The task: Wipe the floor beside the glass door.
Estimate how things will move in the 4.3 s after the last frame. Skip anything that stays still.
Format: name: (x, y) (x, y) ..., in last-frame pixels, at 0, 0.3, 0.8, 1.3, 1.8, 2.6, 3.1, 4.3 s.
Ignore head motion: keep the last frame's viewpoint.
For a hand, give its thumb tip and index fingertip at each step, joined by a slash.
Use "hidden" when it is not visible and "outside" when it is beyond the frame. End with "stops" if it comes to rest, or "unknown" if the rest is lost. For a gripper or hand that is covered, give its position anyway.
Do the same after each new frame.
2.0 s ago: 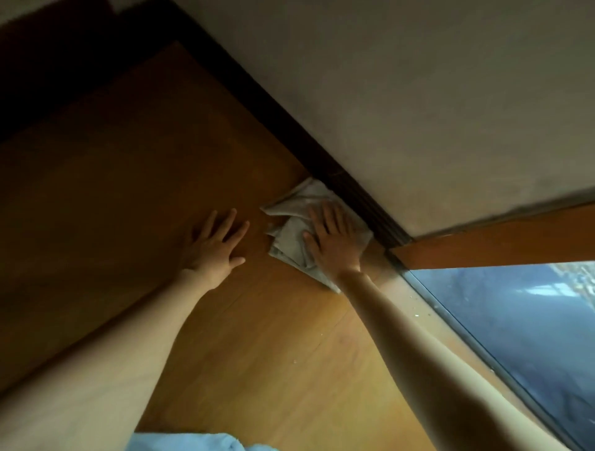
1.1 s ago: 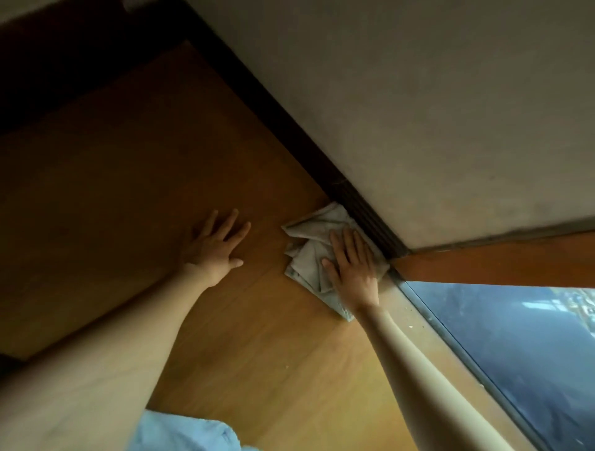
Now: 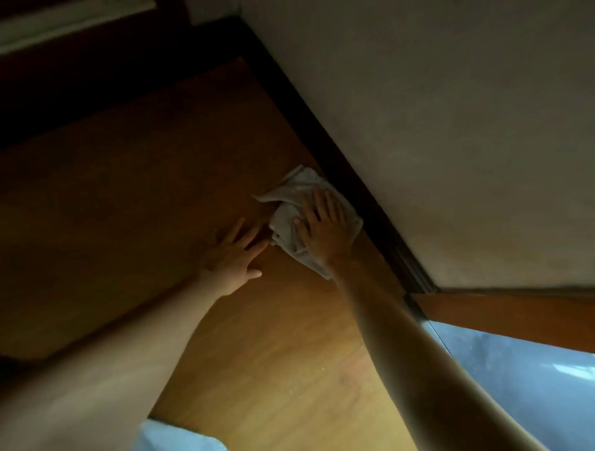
light gray cleaning cloth: (311, 219) (296, 191) (283, 173) (262, 145) (269, 148) (251, 128) (238, 99) (232, 95)
left hand: (264, 268)/(271, 232) (250, 261)/(240, 227) (208, 238)/(197, 202) (206, 240)/(197, 205) (204, 236)/(193, 203) (205, 238)/(194, 204) (210, 203)/(189, 168) (210, 202)/(188, 167)
right hand: (298, 222)/(308, 203) (286, 194)/(295, 171) (277, 178)/(284, 153) (253, 154)/(261, 134) (259, 156)/(267, 138) (242, 137)/(249, 115) (230, 105)/(235, 82) (219, 95)/(228, 73)

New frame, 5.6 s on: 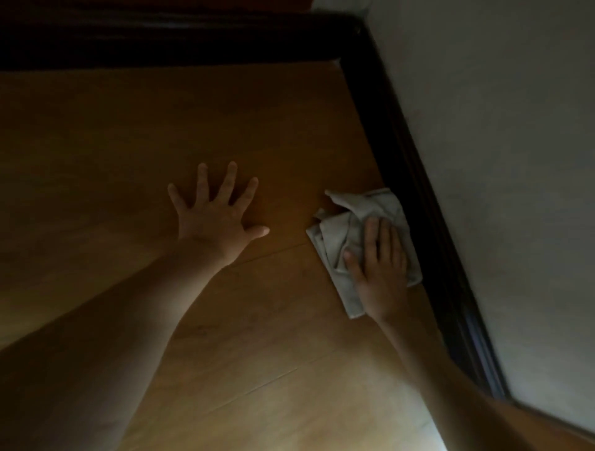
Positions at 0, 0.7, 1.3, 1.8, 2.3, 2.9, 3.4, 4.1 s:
light gray cleaning cloth: (365, 249) (369, 237) (301, 95) (283, 113) (269, 111) (257, 105) (288, 97) (267, 101)
left hand: (271, 223)/(257, 173) (272, 224)/(257, 174) (272, 223)/(257, 174) (271, 223)/(256, 173) (235, 227)/(215, 183) (220, 244)/(210, 216) (221, 244)/(211, 216) (203, 243)/(187, 196)
right hand: (346, 247)/(368, 221) (355, 235)/(368, 210) (275, 92)/(292, 66) (277, 120)/(265, 88) (234, 112)/(239, 77) (232, 114)/(227, 86) (264, 120)/(261, 83) (225, 92)/(244, 66)

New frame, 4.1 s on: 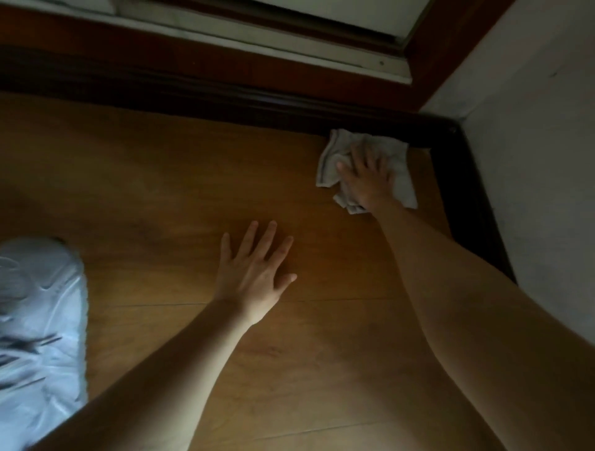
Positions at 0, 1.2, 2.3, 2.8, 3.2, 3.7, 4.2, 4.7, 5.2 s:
light gray cleaning cloth: (367, 171) (267, 161) (177, 148) (307, 169) (158, 163) (133, 144) (69, 159) outside (86, 140)
left hand: (299, 272)/(292, 231) (171, 267)/(155, 225) (175, 264)/(159, 222) (174, 264)/(157, 220) (24, 278)/outside outside outside outside outside
right hand: (338, 159)/(354, 142) (244, 185)/(241, 152) (139, 150)/(150, 119) (275, 182)/(286, 153) (117, 172)/(124, 136) (101, 159)/(100, 124) (27, 174)/(47, 132) outside (44, 147)/(55, 119)

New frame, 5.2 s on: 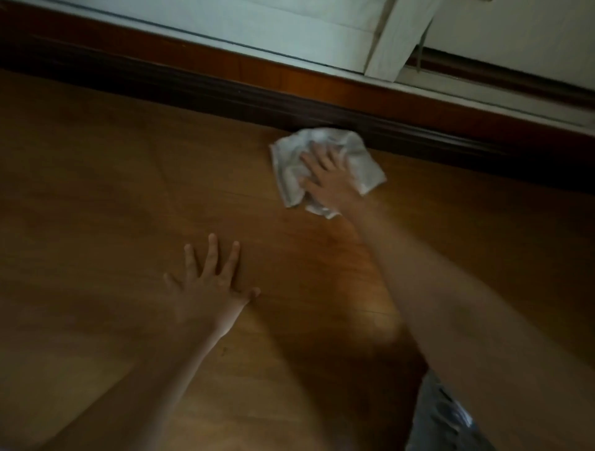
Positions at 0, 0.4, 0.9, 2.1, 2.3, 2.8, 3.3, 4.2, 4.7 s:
light gray cleaning cloth: (324, 170) (376, 179) (263, 162) (372, 175) (247, 166) (254, 156) (231, 147) (220, 142) (194, 152)
left hand: (260, 283)/(236, 238) (260, 285)/(237, 238) (261, 286)/(237, 238) (258, 284)/(237, 237) (242, 274)/(222, 233) (170, 261)/(143, 221) stops
right hand: (300, 175)/(301, 151) (354, 193)/(356, 166) (242, 180)/(240, 147) (347, 181)/(357, 159) (224, 180)/(227, 149) (234, 170)/(233, 139) (217, 166)/(218, 136) (208, 157)/(209, 127) (180, 172)/(183, 139)

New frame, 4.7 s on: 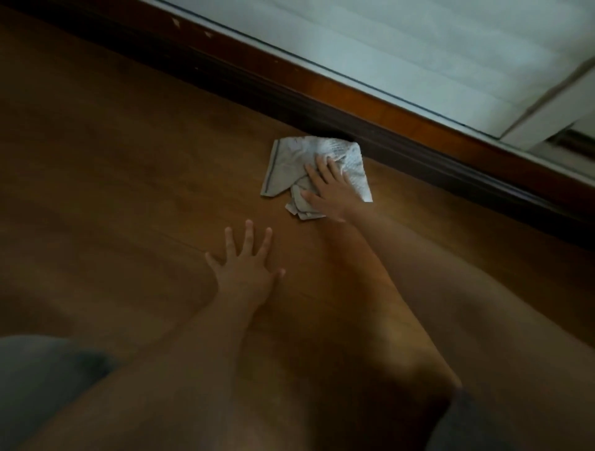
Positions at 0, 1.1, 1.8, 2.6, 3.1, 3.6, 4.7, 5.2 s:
light gray cleaning cloth: (317, 175) (299, 155) (338, 170) (370, 184) (234, 130) (283, 147) (251, 133) (174, 103)
left hand: (286, 265)/(270, 225) (283, 264)/(270, 224) (192, 224)/(192, 189) (174, 221)/(184, 181) stops
right hand: (303, 190)/(308, 162) (293, 172)/(287, 149) (319, 183)/(338, 163) (343, 193)/(361, 187) (214, 145)/(230, 122) (264, 157)/(281, 137) (240, 151)/(254, 127) (164, 123)/(178, 100)

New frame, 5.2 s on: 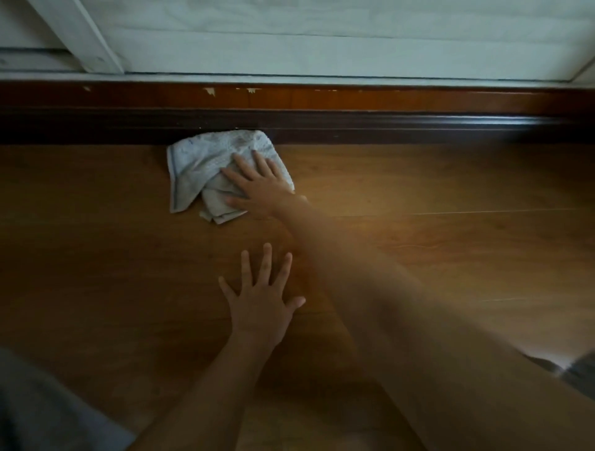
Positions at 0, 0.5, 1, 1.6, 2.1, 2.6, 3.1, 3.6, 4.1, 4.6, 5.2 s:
light gray cleaning cloth: (228, 173) (324, 163) (286, 173) (190, 193) (137, 185) (178, 175) (179, 171) (113, 179) (201, 168) (270, 161) (115, 168)
left hand: (306, 292)/(290, 250) (308, 292)/(292, 249) (313, 290)/(292, 247) (307, 291)/(289, 249) (161, 295)/(146, 271) (76, 290)/(70, 247) (63, 313)/(64, 266) (59, 314)/(66, 268) (65, 313)/(80, 278) (63, 312)/(74, 272) (50, 316)/(66, 268)
right hand: (229, 199)/(226, 168) (317, 181)/(323, 153) (302, 192)/(288, 165) (204, 218)/(179, 186) (138, 213)/(122, 180) (164, 197)/(166, 163) (165, 190)/(181, 157) (93, 199)/(106, 167) (184, 186)/(199, 159) (254, 179)/(269, 161) (113, 187)/(118, 158)

